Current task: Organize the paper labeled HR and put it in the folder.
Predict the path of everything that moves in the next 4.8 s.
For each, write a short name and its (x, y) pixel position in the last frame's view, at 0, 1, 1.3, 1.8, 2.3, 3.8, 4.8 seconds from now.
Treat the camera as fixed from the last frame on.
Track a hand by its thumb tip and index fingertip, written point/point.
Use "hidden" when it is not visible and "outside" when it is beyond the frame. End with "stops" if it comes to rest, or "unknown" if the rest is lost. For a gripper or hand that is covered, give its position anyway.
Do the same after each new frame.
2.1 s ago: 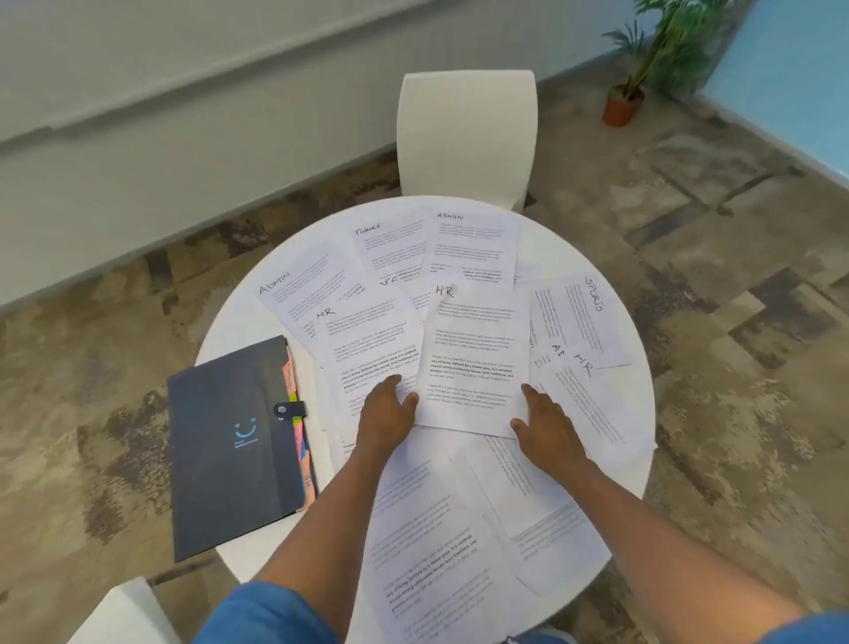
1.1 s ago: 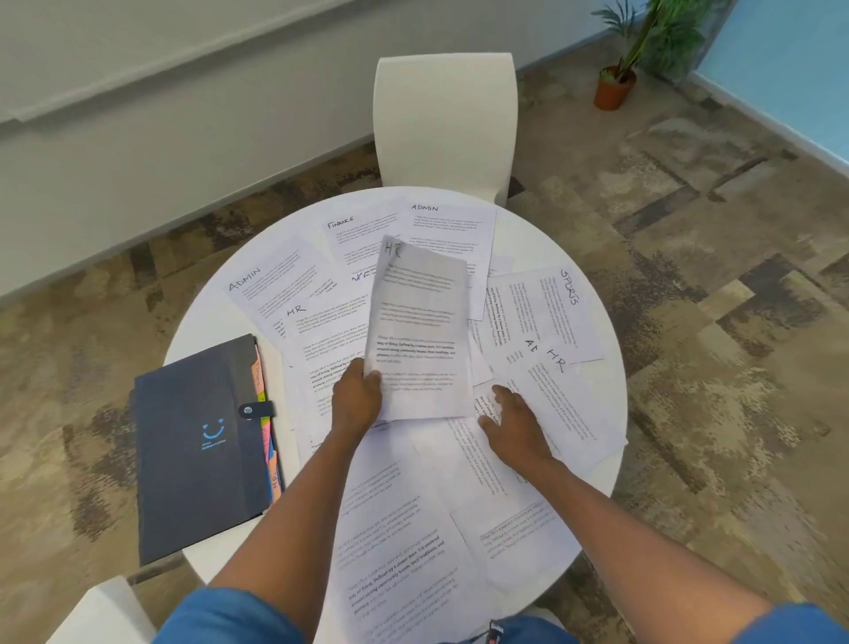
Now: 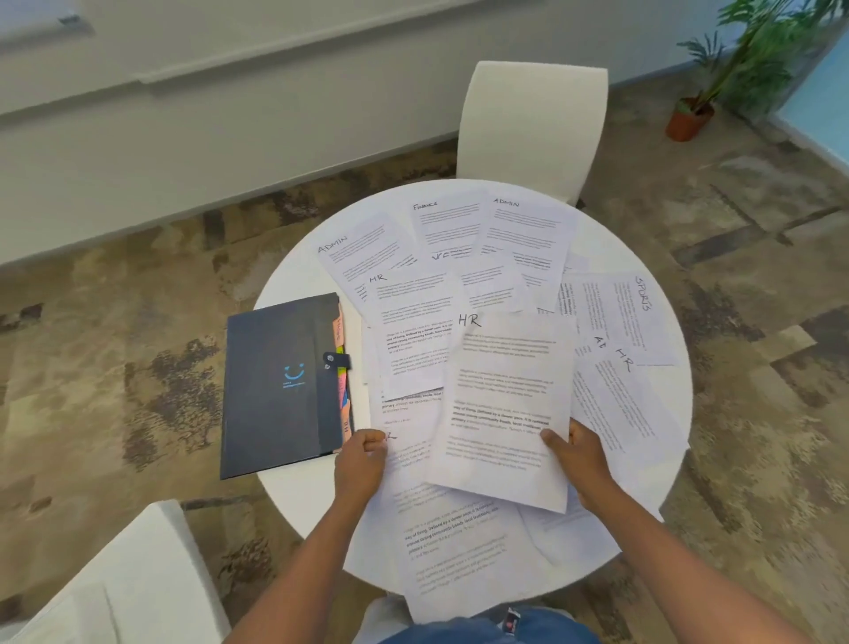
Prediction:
printed sheet labeled HR: (507, 405) (515, 434) (508, 421) (459, 442) (447, 447) (447, 361) (450, 386)
printed sheet labeled HR: (448, 518) (448, 513) (420, 491) (384, 472) hidden hidden hidden
left hand: (380, 447)/(384, 441) (389, 484)/(379, 491) (360, 456)/(357, 455) (375, 418)/(376, 415) (375, 403)/(379, 410) (386, 359)/(387, 341) (389, 400)/(395, 388)
right hand: (545, 431)/(544, 417) (556, 449)/(555, 444) (552, 440)/(546, 425) (504, 454)/(498, 447) (491, 453)/(485, 443) (498, 368)/(502, 345) (509, 399)/(501, 382)

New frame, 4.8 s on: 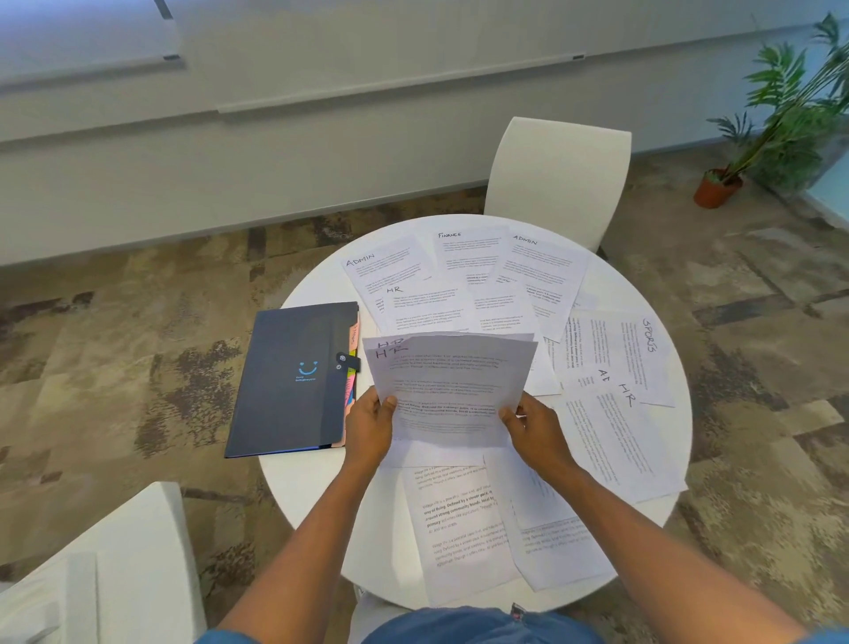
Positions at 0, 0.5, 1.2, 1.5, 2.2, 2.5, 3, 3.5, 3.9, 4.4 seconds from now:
printed sheet labeled HR: (448, 390) (438, 390) (377, 393) (369, 391) (352, 390) (345, 387) (356, 396) (348, 402) hidden hidden
printed sheet labeled HR: (430, 316) (430, 316) (430, 316) (430, 316) (350, 241) (361, 241) (270, 280) (237, 306) (412, 360) (550, 412)
left hand: (391, 396)/(398, 387) (389, 387)/(394, 381) (339, 398)/(342, 391) (333, 395)/(337, 391) (316, 392)/(320, 388) (307, 391)/(312, 388) (334, 391)/(343, 382) (361, 383)/(371, 384) (400, 404)/(397, 391) (423, 412)/(422, 398)
right hand: (503, 409)/(497, 393) (491, 390)/(486, 382) (478, 376)/(492, 371) (466, 365)/(501, 358) (481, 368)/(488, 361) (518, 361)/(521, 354) (487, 416)/(488, 406) (483, 443)/(481, 435) (489, 454)/(491, 446) (501, 413)/(506, 389)

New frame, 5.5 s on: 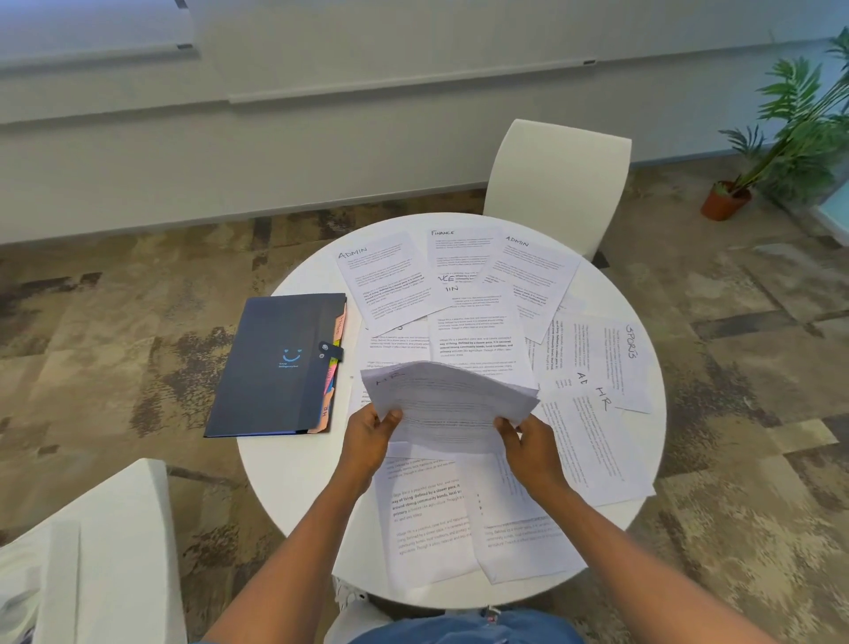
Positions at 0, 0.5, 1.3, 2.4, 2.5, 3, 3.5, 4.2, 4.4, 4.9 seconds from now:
printed sheet labeled HR: (448, 409) (452, 402) (443, 432) (442, 436) (440, 436) (424, 438) (418, 435) (428, 424) (431, 426) (398, 430)
printed sheet labeled HR: (578, 451) (578, 451) (578, 451) (578, 451) (578, 451) (578, 451) (544, 449) (578, 374) (548, 406) (476, 448)
left hand: (399, 408)/(401, 397) (401, 398)/(406, 393) (407, 425)/(407, 416) (409, 423)/(407, 418) (407, 421)/(405, 417) (391, 424)/(388, 419) (385, 422)/(383, 418) (396, 413)/(396, 408) (406, 415)/(408, 413) (404, 400)/(417, 410)
right hand: (498, 418)/(500, 410) (502, 407)/(500, 397) (549, 461)/(564, 458) (631, 475)/(644, 465) (614, 472)/(638, 469) (586, 491)/(629, 482) (605, 466)/(621, 462) (617, 305)/(614, 303) (560, 329)/(558, 330) (529, 368)/(534, 374)

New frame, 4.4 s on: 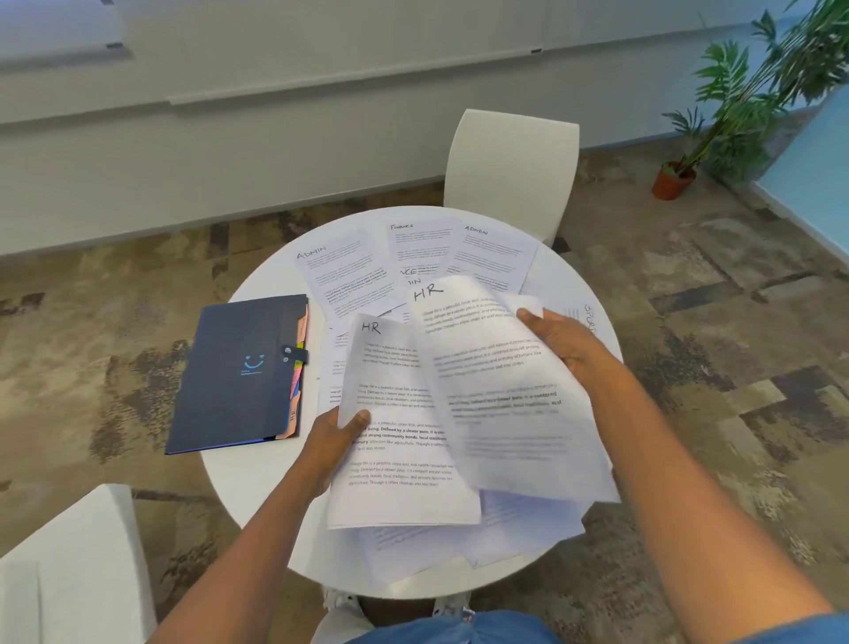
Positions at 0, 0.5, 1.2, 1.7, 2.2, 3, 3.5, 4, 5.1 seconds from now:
printed sheet labeled HR: (399, 420) (366, 427) hidden hidden hidden hidden hidden hidden hidden
printed sheet labeled HR: (511, 388) (440, 435) (421, 411) (412, 401) (406, 380) (403, 371) stops
left hand: (372, 410)/(375, 409) (368, 395)/(383, 404) (384, 403)/(385, 403) (377, 398)/(379, 397) (370, 394)/(372, 390) (366, 390)/(367, 384) (363, 395)/(362, 385) (355, 398)/(356, 387) (354, 390)/(362, 395)
right hand: (515, 312)/(515, 313) (491, 353)/(496, 359) (465, 385)/(467, 381) (452, 390)/(453, 377) (450, 384)/(452, 370) (446, 377)/(452, 362) (446, 384)/(448, 370) (449, 389)/(449, 376) (454, 379)/(460, 390)

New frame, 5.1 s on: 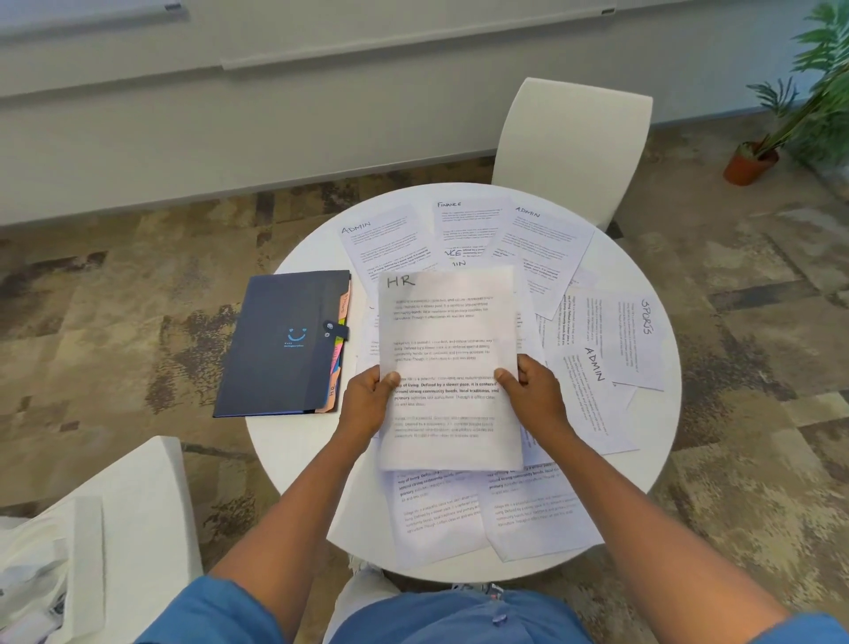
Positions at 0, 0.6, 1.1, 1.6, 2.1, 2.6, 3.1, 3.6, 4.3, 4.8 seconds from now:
printed sheet labeled HR: (450, 368) (430, 391) (431, 376) (425, 368) (428, 368) (426, 368) (411, 366) (407, 363) (408, 373) (407, 374)
left hand: (396, 373)/(403, 379) (379, 387)/(386, 396) (325, 379)/(322, 383) (333, 377)/(308, 375) (333, 388)/(311, 379) (322, 386)/(315, 342) (306, 371)/(287, 373) (276, 385)/(274, 343) (308, 385)/(279, 366) (283, 395)/(289, 356)
right hand: (498, 371)/(504, 383) (480, 391)/(478, 385) (477, 382)/(474, 375) (470, 374)/(469, 367) (474, 376)/(472, 369) (469, 375)/(470, 368) (456, 376)/(454, 370) (451, 376)/(450, 369) (452, 382)/(452, 377) (451, 383)/(451, 377)

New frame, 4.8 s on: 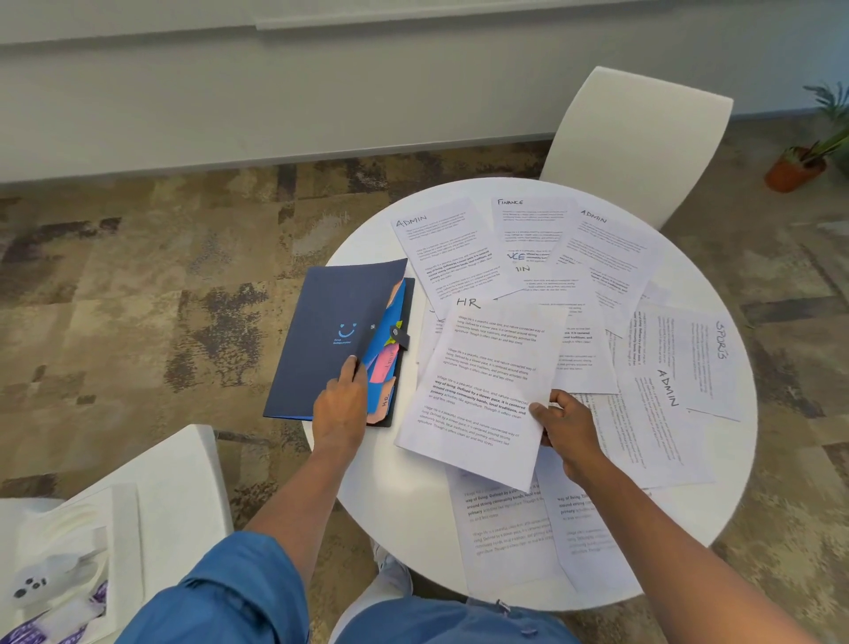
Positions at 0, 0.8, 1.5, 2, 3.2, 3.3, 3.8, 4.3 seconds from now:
printed sheet labeled HR: (484, 392) (490, 394) (501, 399) (502, 417) (473, 396) (479, 390) (496, 336) (439, 336)
navy expanding folder with smiley logo: (337, 341) (340, 348) (342, 349) (342, 349) (331, 340) (338, 343) (367, 334) (366, 330)
left hand: (352, 406)/(358, 364) (374, 415)/(361, 401) (383, 420)/(370, 415) (379, 420)/(375, 405) (361, 395)/(343, 377) (352, 395)/(350, 376) (379, 394)/(386, 357) (382, 385)/(392, 349)
right hand: (534, 406)/(532, 399) (541, 407)/(539, 401) (554, 415)/(553, 407) (555, 432)/(554, 428) (524, 412)/(523, 404) (528, 408)/(527, 400) (538, 355)/(540, 350) (487, 339)/(489, 335)

